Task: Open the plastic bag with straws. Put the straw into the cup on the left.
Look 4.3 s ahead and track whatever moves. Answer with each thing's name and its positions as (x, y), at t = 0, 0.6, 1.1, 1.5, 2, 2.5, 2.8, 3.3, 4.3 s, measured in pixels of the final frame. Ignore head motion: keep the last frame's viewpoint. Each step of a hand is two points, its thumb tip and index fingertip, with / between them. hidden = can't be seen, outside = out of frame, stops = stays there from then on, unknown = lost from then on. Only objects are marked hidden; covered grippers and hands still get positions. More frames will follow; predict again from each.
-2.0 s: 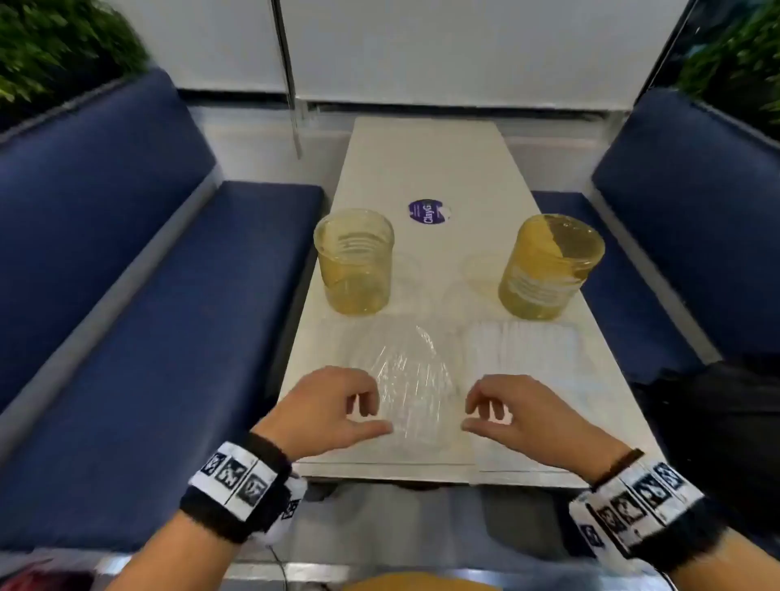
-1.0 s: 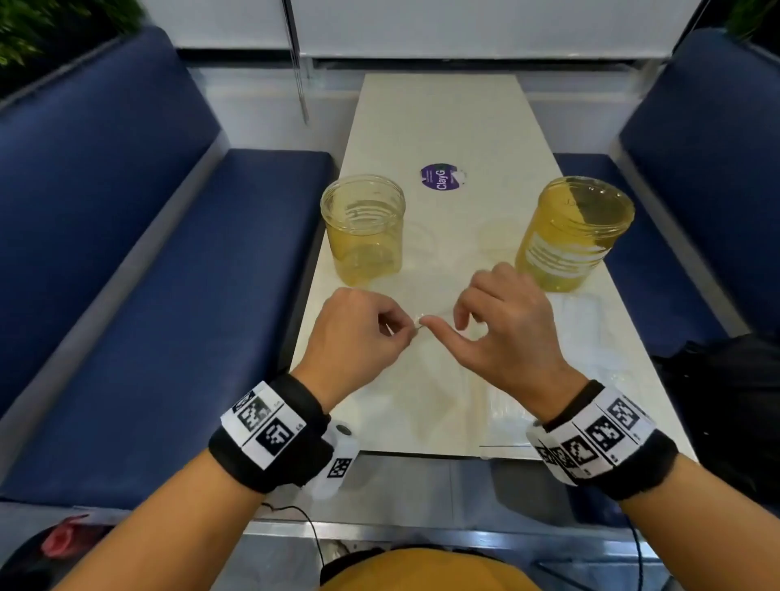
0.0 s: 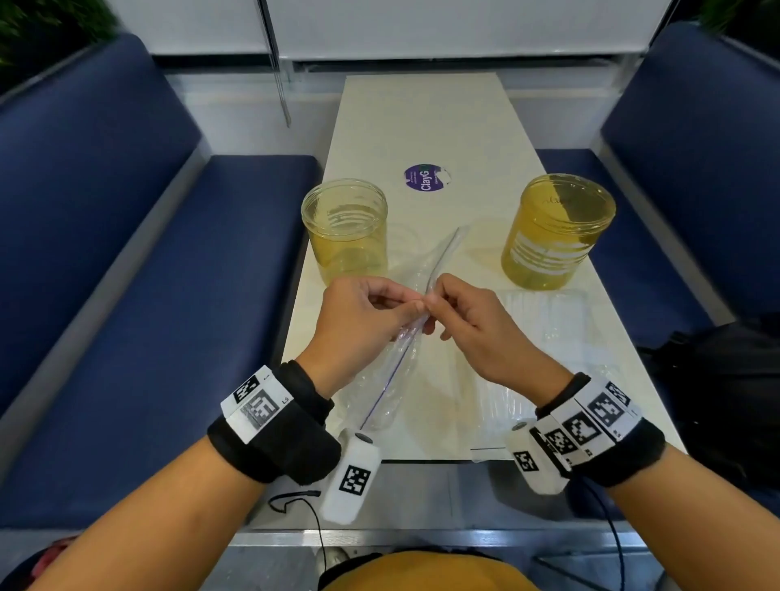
clear zip bag of straws: (402, 335) (417, 328) (421, 317) (419, 360) (424, 359) (430, 350) (417, 355) (401, 361) (334, 341)
bunch of clear wrapped straws: hidden hidden hidden hidden hidden hidden (423, 274) (375, 228) (337, 187)
left hand: (423, 304)/(423, 304) (382, 305)/(394, 294) (360, 295)/(374, 247) (395, 314)/(420, 262) (392, 328)/(432, 282) (431, 349)/(421, 267) (441, 295)/(412, 277) (394, 271)/(387, 265) (297, 281)/(323, 228)
right hand: (429, 296)/(434, 318) (444, 325)/(460, 339) (488, 294)/(505, 294) (409, 319)/(395, 305) (410, 345)/(435, 307) (448, 326)/(426, 284) (425, 285)/(401, 240) (333, 249)/(343, 229) (300, 160)/(333, 143)

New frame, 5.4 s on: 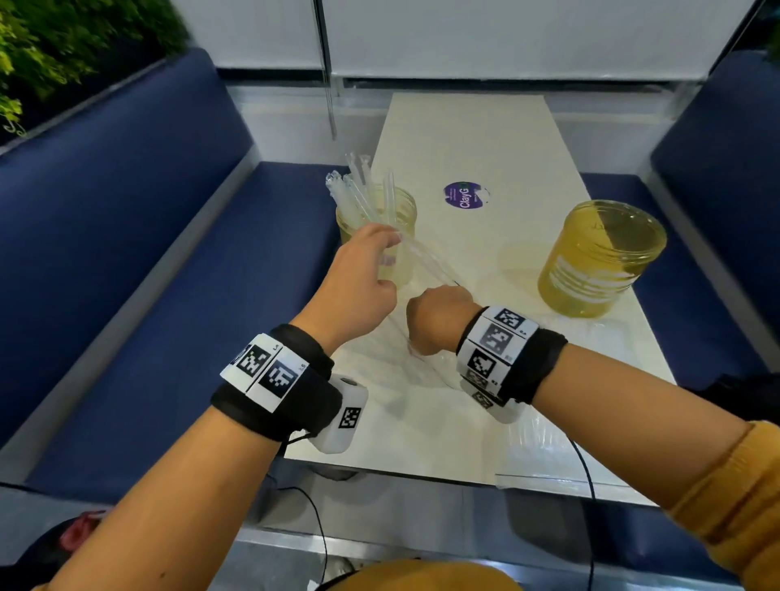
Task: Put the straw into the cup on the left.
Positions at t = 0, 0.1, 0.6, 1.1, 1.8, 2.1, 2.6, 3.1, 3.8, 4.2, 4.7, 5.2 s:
clear zip bag of straws: (396, 335) (398, 335) (427, 357) (392, 363) (357, 327) (349, 314) (387, 307) (386, 305) (405, 335) (414, 334) (398, 335) (400, 330)
bunch of clear wrapped straws: hidden hidden (420, 294) (381, 212) (403, 81) (385, 180) (410, 198) hidden hidden hidden hidden hidden
bunch of clear wrapped straws: hidden hidden hidden hidden hidden hidden hidden hidden hidden hidden (388, 237) (398, 174)
left hand: (381, 281)/(404, 237) (383, 282)/(404, 238) (450, 329)/(424, 252) (404, 245)/(394, 266) (345, 272)/(334, 247) (314, 249)/(319, 222) (354, 239)/(360, 208) (376, 252)/(369, 208) (385, 307)/(398, 248) (407, 313)/(404, 253) (408, 265)/(392, 277) (431, 278)/(387, 243)
right hand: (413, 334)/(423, 331) (422, 337)/(428, 330) (437, 295)/(434, 278) (350, 223)/(360, 170) (373, 49)/(375, 77) (361, 166)/(365, 186) (390, 197)/(423, 155) (387, 177)/(390, 168) (405, 331)/(422, 318) (436, 323)/(428, 310) (391, 245)/(378, 192) (359, 157)/(365, 179)

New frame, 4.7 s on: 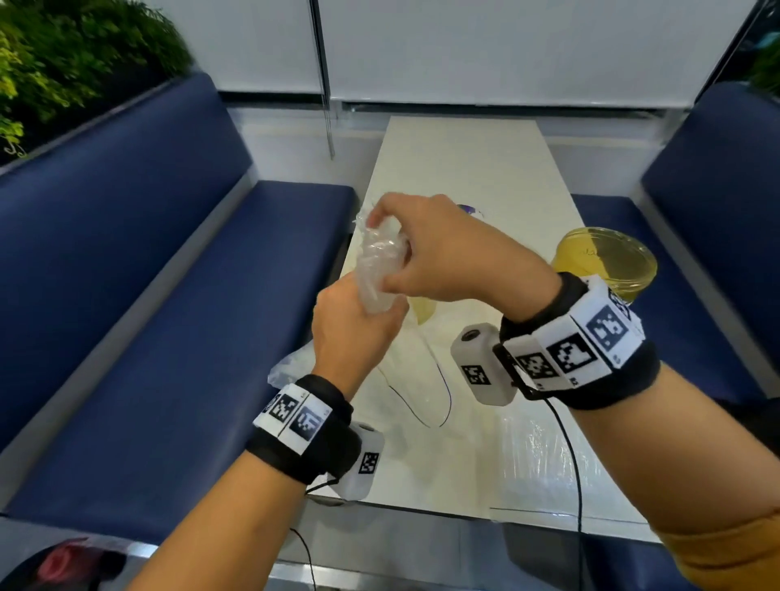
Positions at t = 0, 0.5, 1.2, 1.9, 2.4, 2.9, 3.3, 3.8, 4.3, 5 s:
clear zip bag of straws: (390, 366) (391, 362) (350, 333) (371, 324) (382, 342) (400, 355) (402, 356) (393, 367) (402, 366) (364, 334)
bunch of clear wrapped straws: (380, 268) (389, 210) (410, 188) hidden hidden hidden hidden hidden hidden hidden
bunch of clear wrapped straws: hidden hidden hidden hidden hidden hidden hidden (407, 328) (372, 254) (405, 147)
left hand: (400, 295)/(384, 308) (423, 310)/(380, 273) (311, 290)/(311, 245) (337, 276)/(339, 233) (380, 300)/(378, 238) (392, 348)/(410, 284) (391, 346)/(405, 286) (437, 343)/(414, 307) (413, 308)/(393, 281) (337, 309)/(333, 267)
right hand: (382, 278)/(370, 225) (350, 194)/(356, 214) (387, 164)/(395, 167) (383, 207)/(382, 205) (392, 309)/(401, 316) (415, 360)/(423, 360) (417, 367)/(416, 348) (419, 342)/(414, 326) (333, 268)/(343, 281) (376, 120)/(386, 131)

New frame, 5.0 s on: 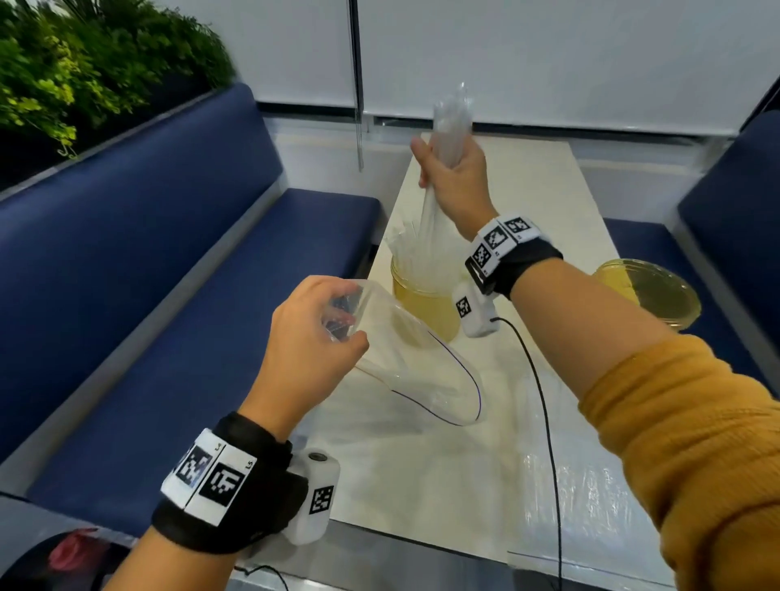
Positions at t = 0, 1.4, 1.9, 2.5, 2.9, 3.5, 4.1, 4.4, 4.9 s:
clear zip bag of straws: (390, 359) (422, 364) (430, 389) (432, 401) (419, 408) (418, 413) (387, 378) (388, 378) (397, 363)
bunch of clear wrapped straws: hidden hidden hidden hidden (431, 358) (384, 280) (447, 170) (434, 202) (420, 225)
left hand: (364, 332)/(364, 290) (411, 336)/(409, 270) (410, 371)/(432, 299) (437, 399)/(429, 323) (471, 377)/(436, 339) (409, 316)/(400, 320) (368, 328)/(354, 302) (360, 326)/(352, 297) (367, 313)/(358, 284)
right hand: (416, 143)/(425, 154) (439, 290)/(444, 321) (427, 387)/(441, 381) (451, 378)/(444, 364) (449, 359)/(433, 329) (346, 302)/(358, 314) (421, 153)/(427, 163) (410, 195)/(426, 190) (427, 132)/(451, 111)

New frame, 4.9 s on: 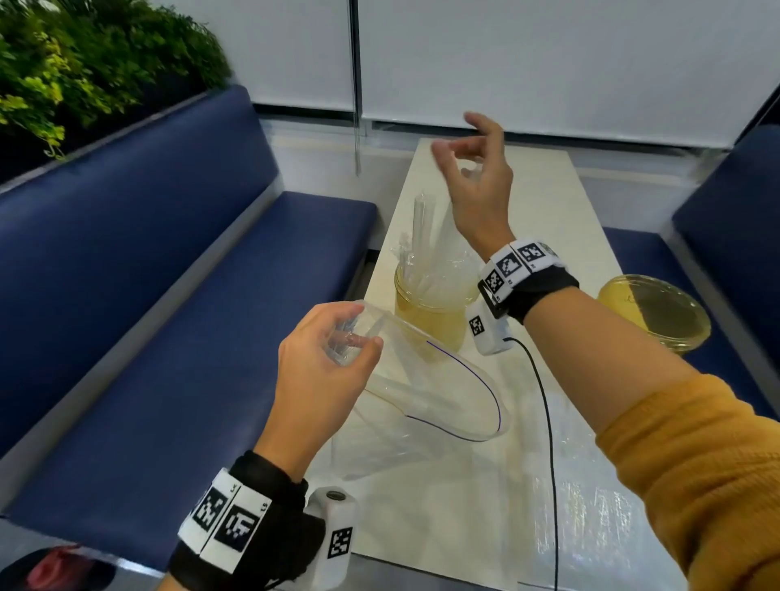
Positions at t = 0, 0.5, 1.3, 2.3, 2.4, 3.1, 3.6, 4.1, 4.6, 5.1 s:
clear zip bag of straws: (408, 390) (414, 381) (420, 406) (400, 424) (418, 425) (417, 435) (415, 446) stops
bunch of clear wrapped straws: hidden hidden hidden (431, 355) (427, 316) (508, 105) (446, 225) (448, 227) hidden hidden
left hand: (377, 336)/(366, 304) (377, 326)/(378, 292) (425, 396)/(441, 313) (437, 363)/(417, 367) (429, 342)/(404, 372) (460, 414)/(444, 364) (477, 462)/(492, 407) (481, 446)/(492, 431) (478, 439)/(493, 420) (476, 439)/(493, 422)
right hand: (439, 146)/(463, 123) (401, 219)/(393, 203) (416, 430)/(429, 379) (435, 373)/(426, 331) (408, 325)/(407, 261) (497, 45)/(499, 78) (420, 200)/(423, 210) (414, 192)/(454, 151) (397, 231)/(407, 207) (400, 277)/(412, 237)

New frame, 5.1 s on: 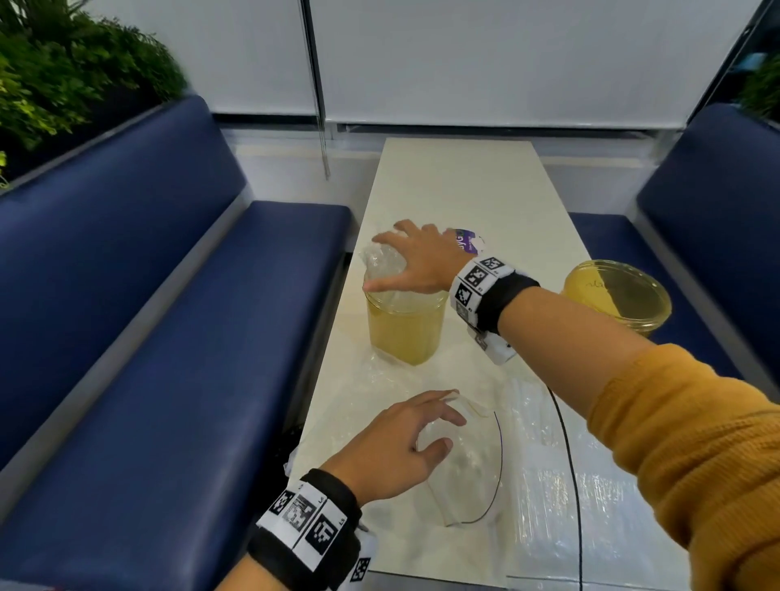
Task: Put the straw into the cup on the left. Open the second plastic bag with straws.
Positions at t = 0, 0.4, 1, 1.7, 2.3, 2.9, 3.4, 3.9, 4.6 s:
clear zip bag of straws: (579, 481) (579, 481) (579, 481) (594, 464) (661, 416) (661, 459) (680, 460) (661, 455) (654, 464)
left hand: (452, 441)/(468, 421) (455, 441)/(470, 423) (472, 442)/(466, 427) (515, 439)/(503, 413) (550, 428)/(538, 402) (611, 421)/(596, 391) (620, 398)/(591, 396) (645, 387)/(632, 385) (691, 426)/(662, 429)
right hand: (366, 284)/(377, 241) (371, 251)/(381, 233) (468, 266)/(472, 254) (559, 547)/(569, 532) (666, 342)/(677, 355) (615, 393)/(621, 398) (664, 412)/(657, 408) (652, 413)/(687, 403) (680, 425)/(686, 425)

